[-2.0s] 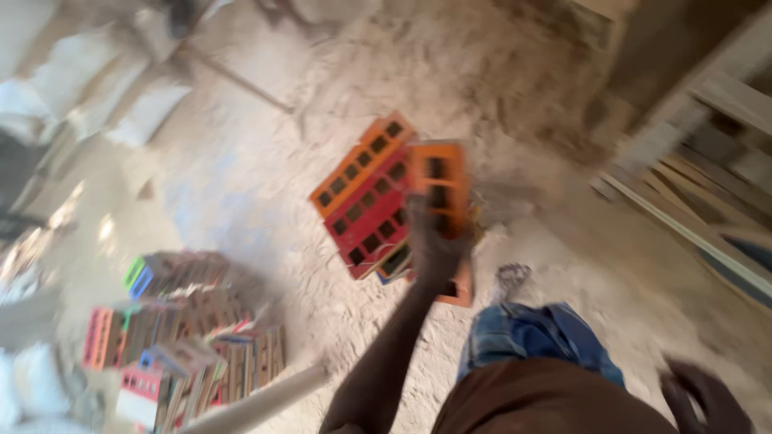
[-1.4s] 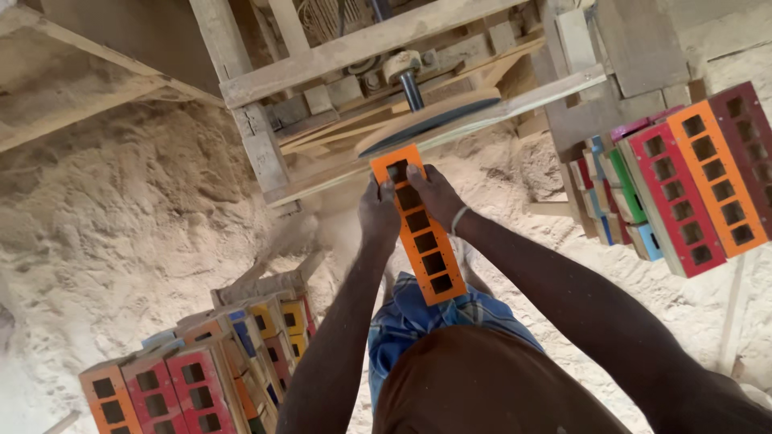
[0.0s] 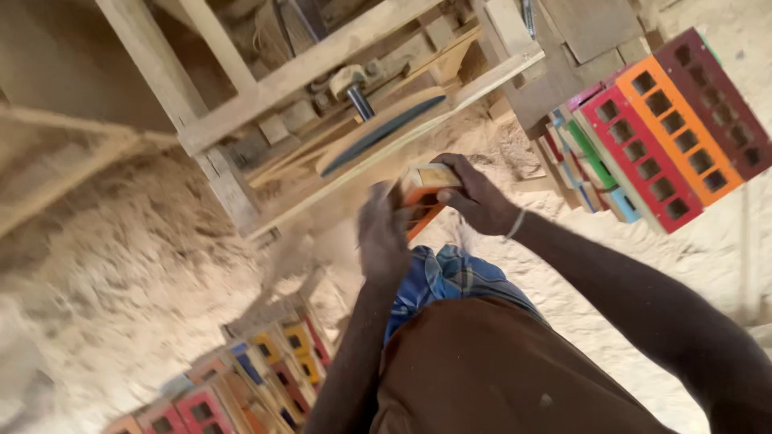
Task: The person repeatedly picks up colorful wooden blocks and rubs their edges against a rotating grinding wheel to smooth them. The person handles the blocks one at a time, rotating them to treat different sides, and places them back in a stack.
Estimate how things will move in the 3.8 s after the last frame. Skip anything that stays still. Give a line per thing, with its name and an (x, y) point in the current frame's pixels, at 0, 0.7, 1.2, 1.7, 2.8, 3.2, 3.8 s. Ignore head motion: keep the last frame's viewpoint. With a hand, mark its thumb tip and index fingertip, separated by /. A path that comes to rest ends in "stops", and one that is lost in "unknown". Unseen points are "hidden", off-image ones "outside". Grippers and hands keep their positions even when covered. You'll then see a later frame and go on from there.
orange wooden block with square holes: (421, 203) (317, 203) (402, 147) (450, 140) (426, 203) (464, 178) (328, 213)
left hand: (391, 219)/(373, 198) (258, 237)/(265, 234) (343, 184)/(347, 187) (379, 189)/(367, 177) (386, 159)/(385, 163) (425, 135)/(424, 141) (289, 268)/(279, 258)
right hand: (441, 188)/(437, 159) (375, 151)/(369, 162) (466, 94)/(451, 102) (517, 99)/(529, 77) (391, 135)/(392, 155) (436, 115)/(434, 128) (390, 166)/(381, 165)

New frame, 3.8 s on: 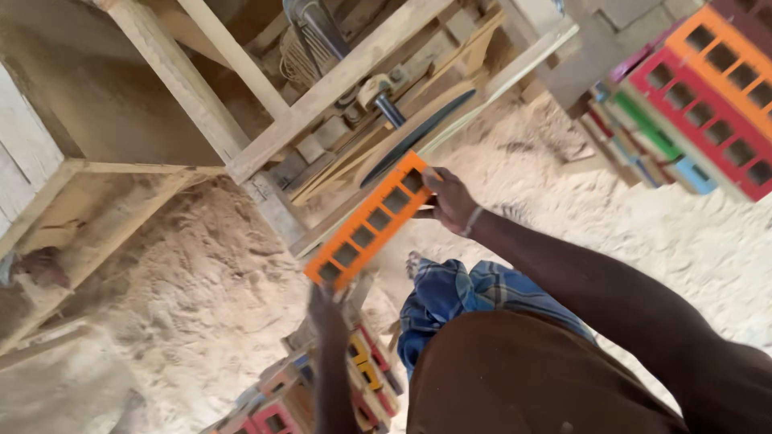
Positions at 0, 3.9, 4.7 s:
orange wooden block with square holes: (369, 222) (390, 310) (401, 232)
left hand: (338, 278)/(328, 269) (362, 346)/(344, 351) (343, 289)/(321, 274)
right hand: (425, 168)/(415, 169) (343, 243)/(341, 239) (465, 184)/(452, 178)

